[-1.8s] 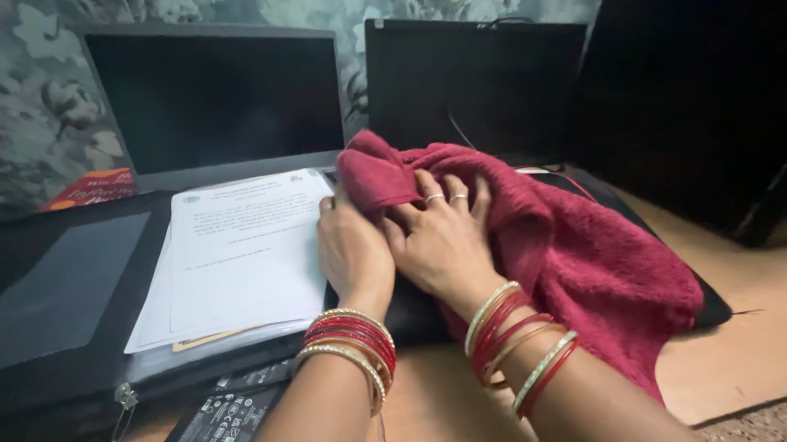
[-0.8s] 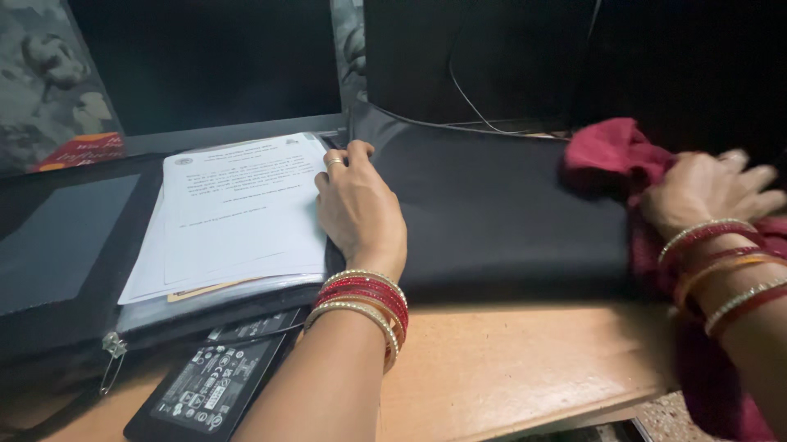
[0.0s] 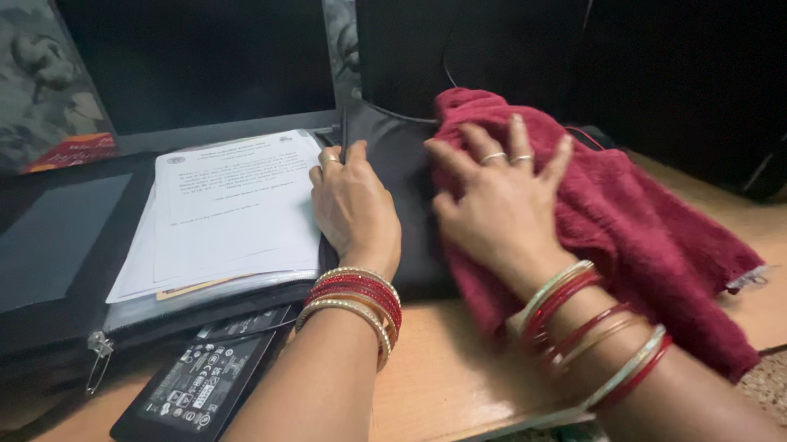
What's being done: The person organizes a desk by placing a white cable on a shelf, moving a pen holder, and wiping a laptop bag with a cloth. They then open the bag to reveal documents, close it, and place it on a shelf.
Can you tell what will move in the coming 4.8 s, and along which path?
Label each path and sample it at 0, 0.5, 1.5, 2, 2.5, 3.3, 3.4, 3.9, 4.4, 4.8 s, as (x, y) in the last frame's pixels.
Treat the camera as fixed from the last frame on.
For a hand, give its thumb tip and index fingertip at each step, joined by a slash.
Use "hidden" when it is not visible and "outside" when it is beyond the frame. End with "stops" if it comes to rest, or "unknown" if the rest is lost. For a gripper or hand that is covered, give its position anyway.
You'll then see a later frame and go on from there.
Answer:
maroon cloth: (590, 221) (651, 207) (490, 183) (548, 165) (601, 173) (674, 285) (713, 280) (743, 254) (770, 193) (724, 189)
black SOIS Business zip bag: (492, 215) (504, 209) (472, 222) (466, 220) (481, 213) (523, 220) (518, 219) (532, 219) (528, 209) (509, 208)
left hand: (366, 182)/(358, 144) (371, 171)/(368, 136) (405, 177)/(395, 143) (422, 180)/(404, 149) (416, 167)/(393, 138) (428, 171)/(412, 160) (431, 172)/(414, 160) (438, 174)/(422, 161) (433, 170)/(410, 149) (417, 173)/(393, 151)
right hand: (444, 202)/(437, 145) (618, 187)/(624, 135) (400, 147)/(394, 114) (526, 143)/(534, 118) (546, 153)/(566, 126) (520, 203)/(531, 174) (557, 198)/(568, 168) (678, 198)/(677, 165) (686, 184)/(691, 169) (473, 177)/(472, 145)

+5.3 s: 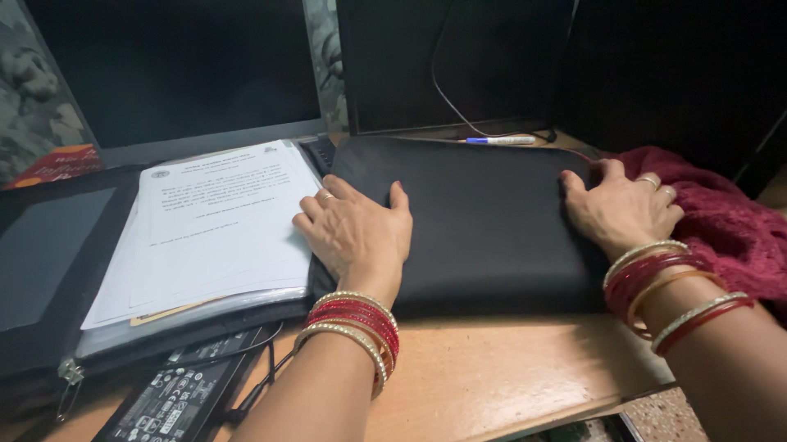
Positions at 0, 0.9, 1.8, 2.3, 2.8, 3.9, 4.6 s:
black SOIS Business zip bag: (492, 227) (493, 241) (623, 102) (571, 256) (516, 273) (496, 283) (489, 235)
left hand: (394, 188)/(322, 186) (367, 169)/(333, 183) (275, 69)/(346, 33) (377, 180)/(408, 198) (413, 265)/(416, 212) (400, 208)/(316, 216) (379, 115)/(331, 132)
right hand: (567, 174)/(611, 166) (596, 166)/(642, 212) outside outside/(745, 185) (658, 258)/(636, 235) (590, 223)/(663, 240) (676, 164)/(657, 204)

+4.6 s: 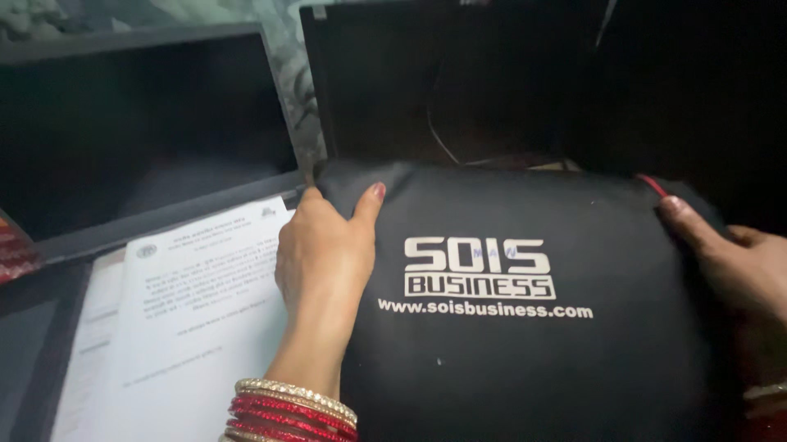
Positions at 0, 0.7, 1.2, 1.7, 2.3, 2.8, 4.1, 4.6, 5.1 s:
black SOIS Business zip bag: (510, 313) (302, 32) hidden hidden hidden hidden hidden hidden hidden
left hand: (376, 193)/(318, 205) outside/(5, 3) unknown
right hand: (726, 218)/(698, 257) outside/(611, 28) outside outside unknown

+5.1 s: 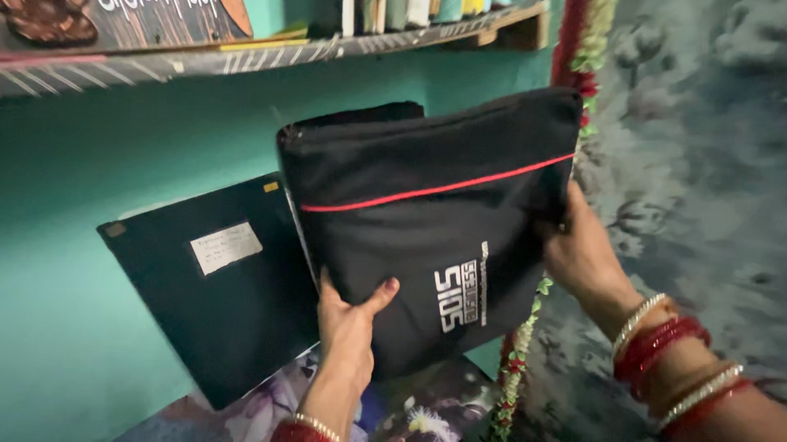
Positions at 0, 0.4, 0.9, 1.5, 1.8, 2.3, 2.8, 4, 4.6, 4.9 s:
black SOIS Business zip bag: (437, 239) (398, 196) (374, 192) (368, 198) (368, 196) (367, 197) (367, 197) hidden hidden hidden
left hand: (398, 284)/(353, 249) (373, 233)/(328, 210) (365, 217)/(315, 215) (398, 284)/(378, 211) (399, 279)/(377, 204) (405, 264)/(385, 224) (534, 337)/(534, 294) outside outside outside
right hand: (540, 223)/(540, 178) (489, 182)/(488, 152) (418, 230)/(452, 169) (397, 269)/(425, 202) (404, 266)/(433, 206) (413, 266)/(433, 219) (548, 316)/(565, 261) outside outside outside

